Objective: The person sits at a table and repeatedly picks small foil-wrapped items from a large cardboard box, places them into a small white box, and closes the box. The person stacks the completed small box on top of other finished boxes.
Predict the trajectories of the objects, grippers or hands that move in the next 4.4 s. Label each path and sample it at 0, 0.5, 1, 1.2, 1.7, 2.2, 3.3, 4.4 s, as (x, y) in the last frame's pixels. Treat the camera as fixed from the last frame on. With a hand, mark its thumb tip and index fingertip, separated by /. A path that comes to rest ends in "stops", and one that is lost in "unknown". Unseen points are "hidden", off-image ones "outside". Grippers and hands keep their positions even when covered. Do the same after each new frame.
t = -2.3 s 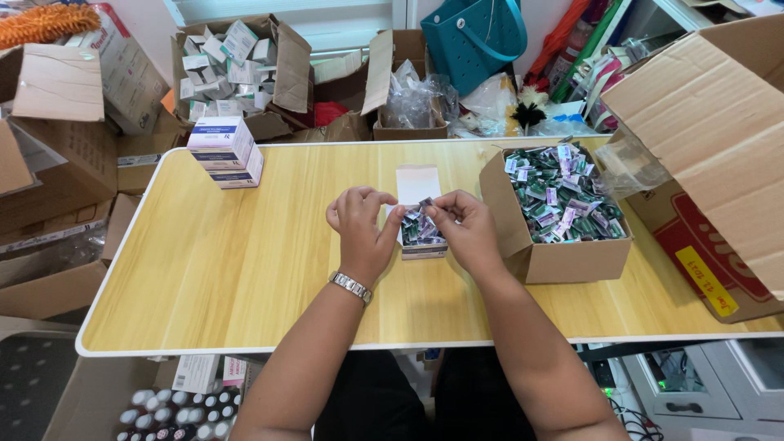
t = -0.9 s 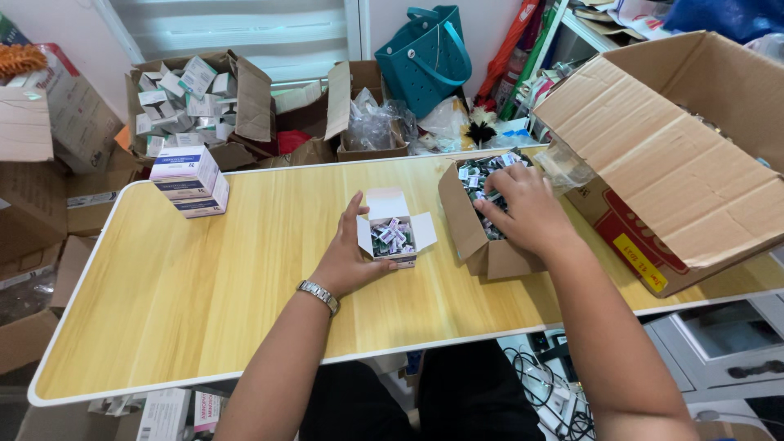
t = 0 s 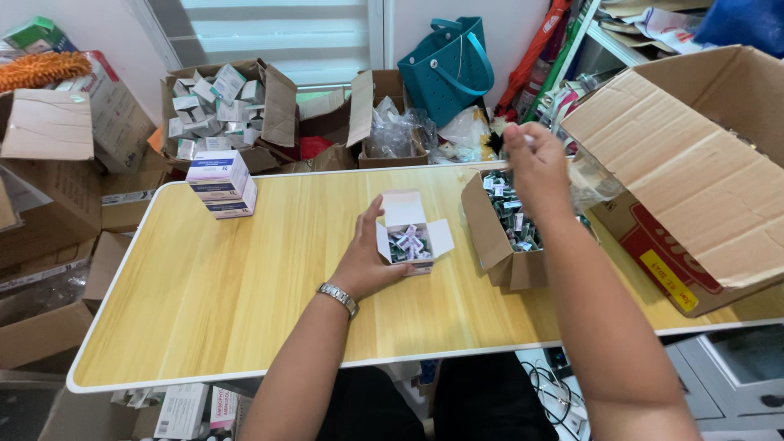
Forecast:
small white medicine box: (409, 245) (380, 236) (384, 205) (384, 205) (384, 205) (384, 205) (380, 232) (396, 226)
handful of green foil packets: (527, 140) (434, 209) (431, 217) (430, 221) (431, 220) (425, 218) (407, 208) (404, 184)
left hand: (408, 270)/(378, 193) (369, 226)/(334, 184) (434, 245)/(428, 225) (428, 238)/(424, 231) (425, 240)/(419, 223) (420, 237)/(416, 233) (359, 208)/(352, 203) (395, 250)/(382, 209)
right hand: (507, 127)/(505, 141) (441, 177)/(432, 192) (443, 185)/(431, 202) (442, 187)/(429, 204) (448, 187)/(433, 201) (445, 189)/(428, 202) (397, 206)/(391, 203) (394, 184)/(392, 175)

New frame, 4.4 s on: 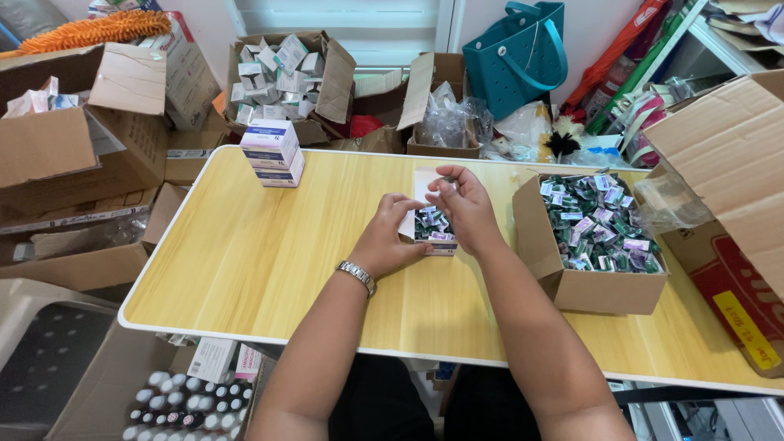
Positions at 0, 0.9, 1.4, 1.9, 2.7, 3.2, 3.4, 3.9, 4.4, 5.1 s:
small bunch of green foil packets: hidden hidden hidden hidden (576, 218) (527, 172) (456, 204) (448, 200) hidden hidden
left hand: (429, 252)/(422, 208) (429, 252)/(416, 199) (431, 254)/(417, 195) (434, 261)/(415, 198) (428, 234)/(396, 184) (423, 226)/(412, 199) (419, 224)/(415, 205) (415, 221)/(414, 206) (412, 217)/(414, 206) (455, 229)/(454, 201)
right hand: (438, 183)/(437, 173) (441, 199)/(430, 191) (450, 196)/(432, 187) (462, 211)/(469, 175) (558, 216)/(573, 214) (499, 167)/(509, 171) (434, 202)/(444, 210) (434, 195)/(439, 208) (440, 172)/(442, 198) (493, 223)/(499, 182)

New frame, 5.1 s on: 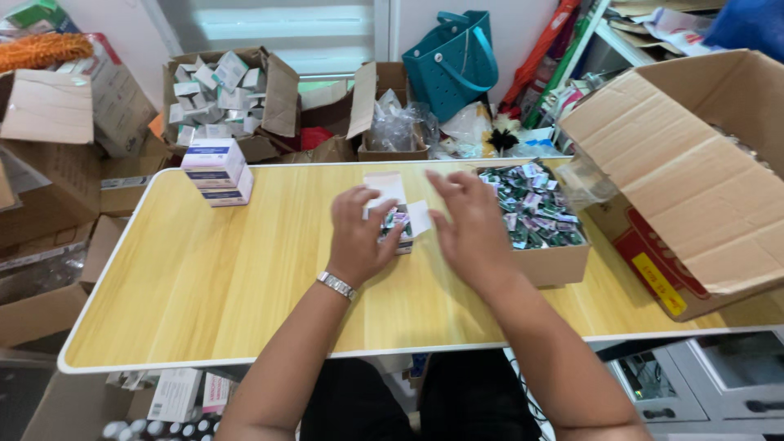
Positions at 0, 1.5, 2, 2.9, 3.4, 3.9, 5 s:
green foil packet: hidden (516, 179) (412, 191) (385, 203) (391, 206) hidden hidden
left hand: (400, 225)/(395, 199) (517, 187)/(512, 175) (411, 191)/(402, 181) (374, 207)/(366, 204) (367, 202)/(368, 198) (386, 197)/(384, 194) (434, 202)/(440, 192)
right hand: (433, 216)/(432, 177) (528, 183)/(527, 179) (418, 189)/(416, 183) (396, 203)/(395, 196) (399, 208)/(398, 201) (401, 216)/(390, 203) (491, 198)/(499, 194)

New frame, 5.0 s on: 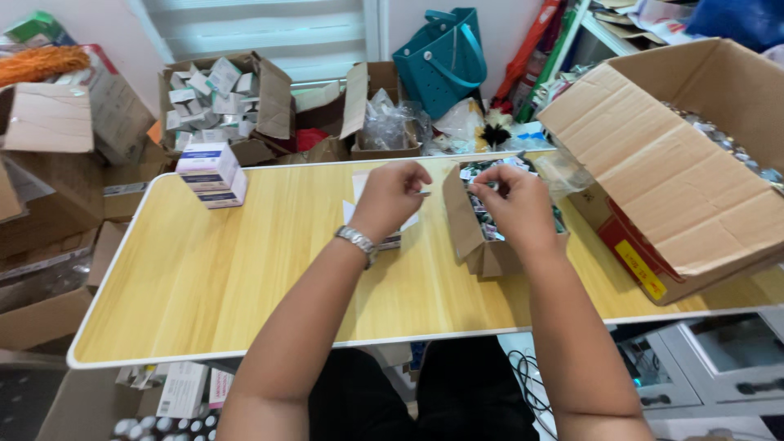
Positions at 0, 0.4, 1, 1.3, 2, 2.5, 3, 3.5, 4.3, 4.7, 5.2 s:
small white medicine box: (392, 235) (392, 235) (370, 224) (358, 222) (359, 233) stops
green foil packet: (475, 186) (373, 208) hidden hidden hidden hidden hidden hidden hidden hidden hidden
left hand: (420, 194)/(425, 184) (341, 206)/(332, 194) (374, 247)/(343, 183) (364, 245)/(325, 184) (364, 257)/(341, 233) (362, 258)/(341, 227) (363, 261)/(334, 222) (363, 260)/(334, 221) (347, 244)/(353, 221) (344, 243)/(348, 228) (353, 253)/(343, 237)
right hand: (475, 189)/(483, 185) (373, 214)/(381, 205) (491, 178)/(503, 162) (398, 248)/(404, 238) (365, 223)/(381, 182) (360, 230)/(363, 211) (354, 249)/(353, 231) (353, 244)/(349, 231) (356, 241)/(357, 229) (374, 237)/(374, 229) (372, 231)/(373, 228)

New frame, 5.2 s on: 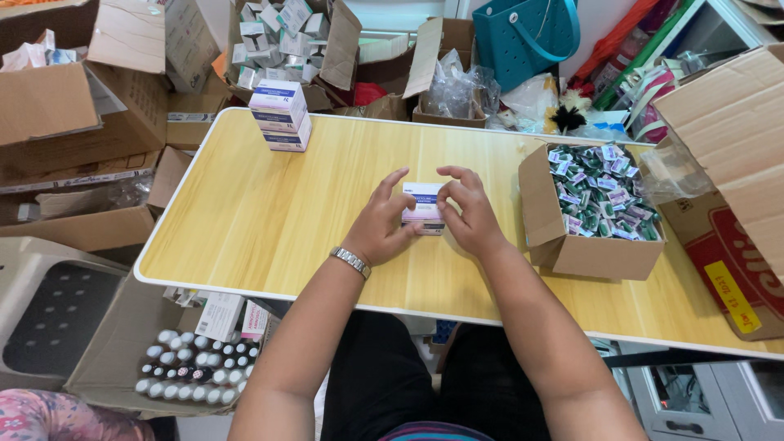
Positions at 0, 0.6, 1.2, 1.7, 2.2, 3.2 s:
small white medicine box: (424, 207) (426, 209) (423, 209) (364, 210) (256, 165) (245, 130)
left hand: (420, 226)/(411, 207) (419, 225)/(419, 218) (418, 213)/(413, 203) (377, 238)/(347, 192) (269, 190)/(243, 145) (263, 150)/(241, 132)
right hand: (441, 205)/(443, 203) (440, 218)/(428, 210) (438, 220)/(426, 211) (424, 211)/(423, 188) (422, 210)/(417, 200) (413, 230)/(409, 215)

